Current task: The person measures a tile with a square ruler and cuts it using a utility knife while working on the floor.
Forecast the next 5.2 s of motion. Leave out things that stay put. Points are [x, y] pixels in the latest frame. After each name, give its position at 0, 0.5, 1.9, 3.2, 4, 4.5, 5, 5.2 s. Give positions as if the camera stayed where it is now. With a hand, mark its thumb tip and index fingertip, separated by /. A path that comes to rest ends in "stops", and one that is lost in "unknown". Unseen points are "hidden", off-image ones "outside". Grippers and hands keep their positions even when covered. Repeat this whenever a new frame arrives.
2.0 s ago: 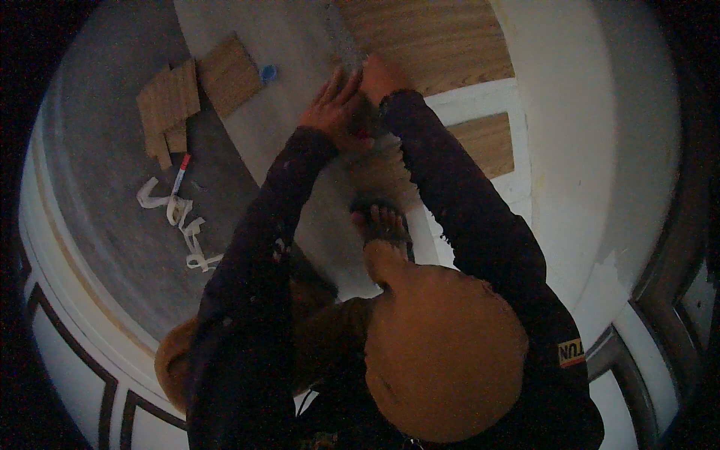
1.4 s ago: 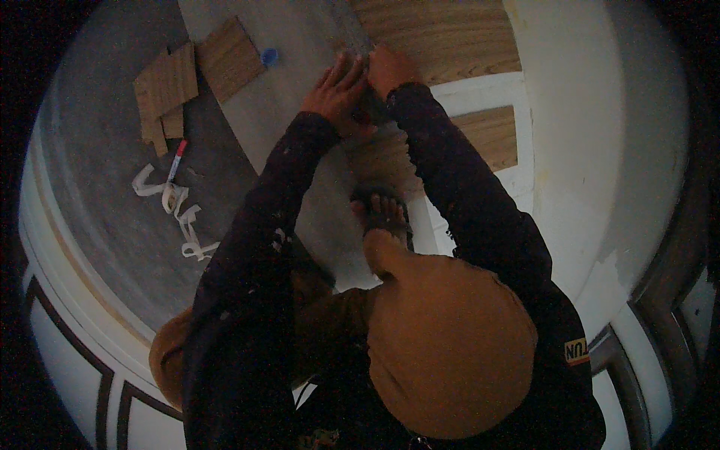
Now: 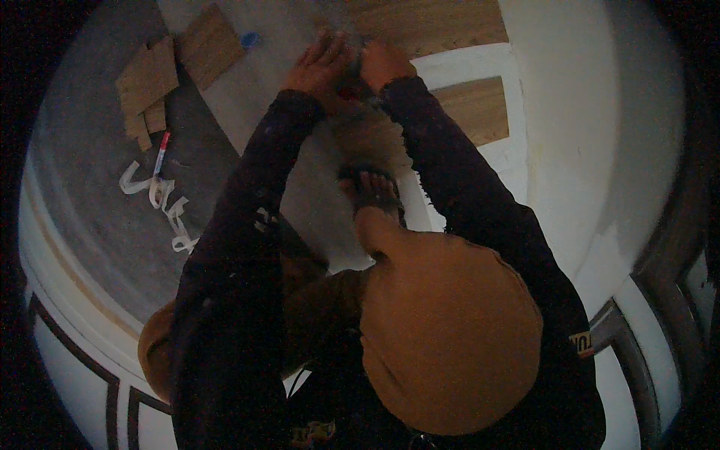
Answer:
steel try square with red handle: [348, 36] [347, 40] [348, 44] [345, 49] [307, 74] [231, 118] stops
red utility knife: hidden [365, 55] [375, 80] [375, 88] [406, 129] [416, 150] stops
left hand: [349, 100]/[348, 47] [345, 97]/[344, 47] [345, 93]/[343, 43] [339, 87]/[335, 40] [313, 139]/[309, 115] [257, 162]/[248, 143] [353, 49]/[327, 36] [322, 44]/[300, 43]
right hand: [363, 60]/[368, 59] [367, 64]/[371, 63] [376, 86]/[385, 88] [370, 89]/[380, 93] [393, 129]/[403, 122] [425, 95]/[435, 82] [435, 66]/[447, 52] [434, 71]/[445, 60]

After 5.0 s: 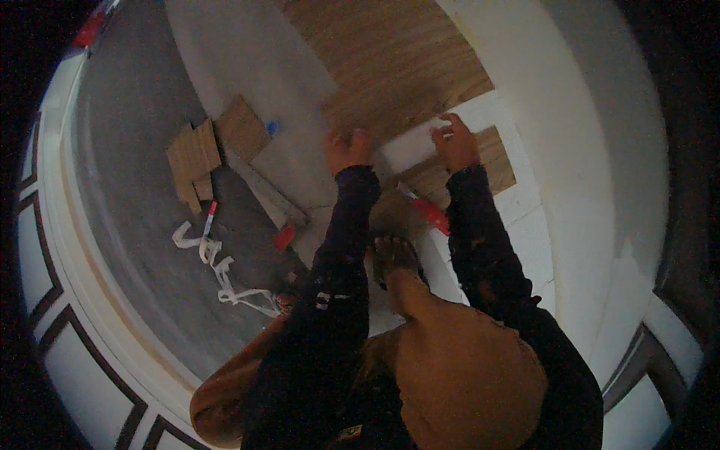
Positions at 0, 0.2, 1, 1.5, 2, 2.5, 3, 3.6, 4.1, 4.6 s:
steel try square with red handle: [273, 196] [273, 196] [273, 196] [273, 196] [273, 196] [273, 196] [273, 196] [273, 196] [273, 196] [257, 200]
wide wood-grain tile: [407, 96] [404, 98] [372, 119] [366, 134] [391, 108] [417, 130] [384, 148] [381, 149] [391, 138] [384, 134]
small narrow wood-grain offcut: hidden hidden hidden hidden [263, 185] [213, 229] [192, 273] stops
left hand: [360, 129]/[338, 120] [337, 126]/[320, 126] [276, 132]/[304, 119] [279, 147]/[314, 122] [240, 154]/[255, 141] [215, 218]/[202, 217] [311, 184]/[329, 171] [315, 193]/[321, 178] [273, 228]/[264, 222] [293, 239]/[279, 226]
right hand: [432, 131]/[441, 115] [432, 136]/[441, 123] [460, 109]/[441, 97] [442, 121]/[421, 110] [429, 125]/[419, 118] [436, 149]/[431, 147] [431, 147]/[418, 143] [429, 149]/[418, 142] [421, 152]/[420, 145] [418, 139]/[413, 136]

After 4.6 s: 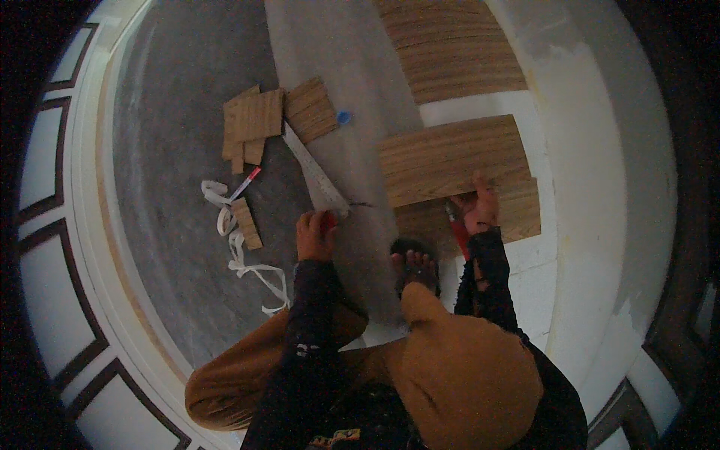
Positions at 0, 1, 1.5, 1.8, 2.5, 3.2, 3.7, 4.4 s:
steel try square with red handle: [319, 180] [390, 187] [325, 165] [223, 126] [346, 122] [438, 80] [456, 141] [465, 154]
wide wood-grain tile: [453, 161] [461, 144] [419, 152] [318, 138] [330, 206] [400, 162] [384, 161] [392, 163]
long wood-grain tile strip: [472, 222] [472, 222] [472, 222] [472, 222] [472, 222] [472, 222] [504, 209] [506, 216]
left hand: [332, 229]/[324, 212] [418, 232]/[400, 212] [338, 151]/[335, 152] [260, 131]/[251, 132] [326, 193]/[324, 181] [411, 143]/[412, 125] [422, 194]/[425, 177] [431, 208]/[420, 184]
right hand: [479, 175]/[473, 171] [473, 176]/[471, 165] [397, 200]/[391, 187] [399, 212]/[406, 191] [407, 208]/[407, 201] [450, 176]/[459, 161] [464, 204]/[468, 190] [464, 208]/[472, 192]

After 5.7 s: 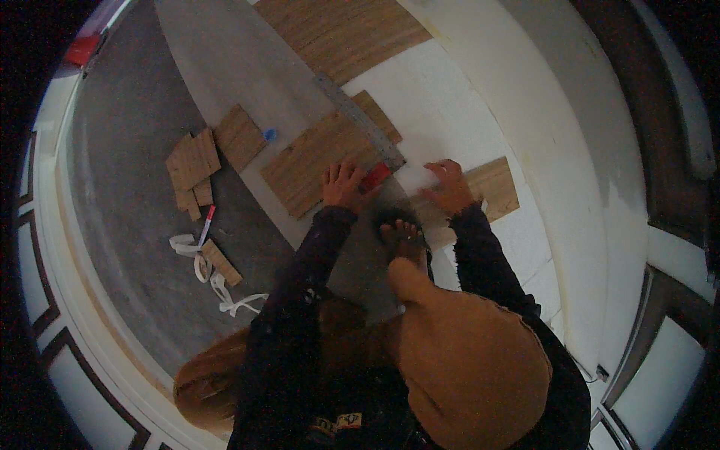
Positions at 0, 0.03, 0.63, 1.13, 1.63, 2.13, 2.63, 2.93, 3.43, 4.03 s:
left hand: [372, 189]/[358, 173] [370, 189]/[356, 173] [349, 198]/[346, 174] [353, 200]/[352, 175] [355, 200]/[354, 171] [354, 193]/[351, 162] [363, 187]/[352, 159] stops
right hand: [422, 190]/[427, 166] [415, 188]/[420, 163] [397, 169]/[402, 158] [399, 170]/[404, 159] [400, 170]/[405, 157] [401, 170]/[407, 157] [407, 164]/[413, 152] stops

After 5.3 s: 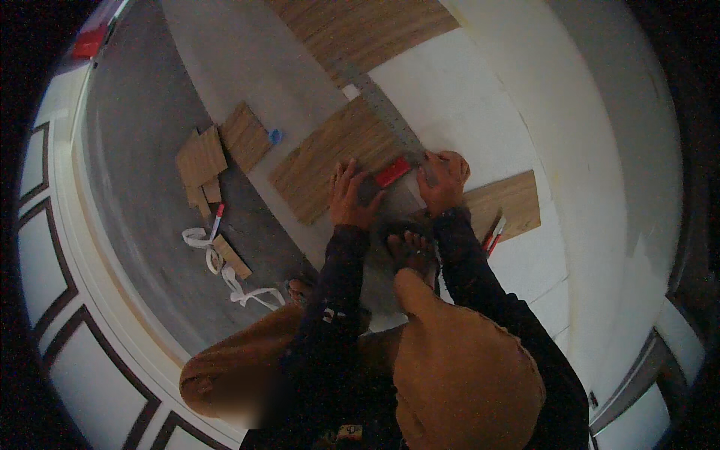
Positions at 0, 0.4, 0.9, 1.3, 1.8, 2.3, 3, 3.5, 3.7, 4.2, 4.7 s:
steel try square with red handle: [388, 115] [392, 118] [391, 119] [388, 113] [388, 116] [382, 111] [387, 92] [338, 177] [343, 112] [319, 147] [322, 139]
wide wood-grain tile: [340, 157] [340, 158] [338, 157] [339, 154] [341, 155] [336, 155] [333, 161] [333, 161] [346, 153] [366, 122] [377, 113]
left hand: [381, 191]/[366, 172] [384, 192]/[373, 177] [384, 193]/[373, 174] [386, 192]/[375, 171] [380, 192]/[372, 170] [383, 190]/[374, 168] [408, 186]/[389, 164] [336, 203]/[306, 196] [324, 195]/[295, 198] [325, 177]/[312, 165] [326, 161]/[318, 150]
right hand: [422, 171]/[429, 153] [424, 171]/[430, 154] [420, 173]/[428, 155] [424, 172]/[428, 153] [423, 171]/[425, 153] [421, 170]/[425, 151] [428, 166]/[438, 132] [339, 197]/[327, 165] [360, 162]/[354, 121] [372, 186]/[343, 176] [374, 176]/[350, 170]

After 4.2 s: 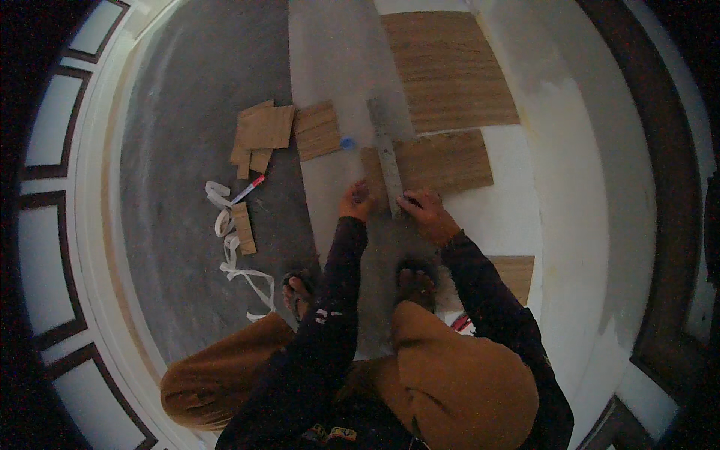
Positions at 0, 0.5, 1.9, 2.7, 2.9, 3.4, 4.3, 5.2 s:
steel try square with red handle: [388, 166] [394, 161] [374, 161] [379, 158] stops
left hand: [372, 196]/[365, 181] [379, 183]/[375, 171] [367, 162]/[381, 159] [372, 179]/[365, 178] [370, 176]/[367, 178] [360, 168]/[367, 171] [366, 168]/[376, 173] [371, 173]/[380, 174]
right hand: [415, 219]/[398, 199] [419, 211]/[405, 197] [415, 215]/[417, 197] [409, 214]/[410, 192] stops

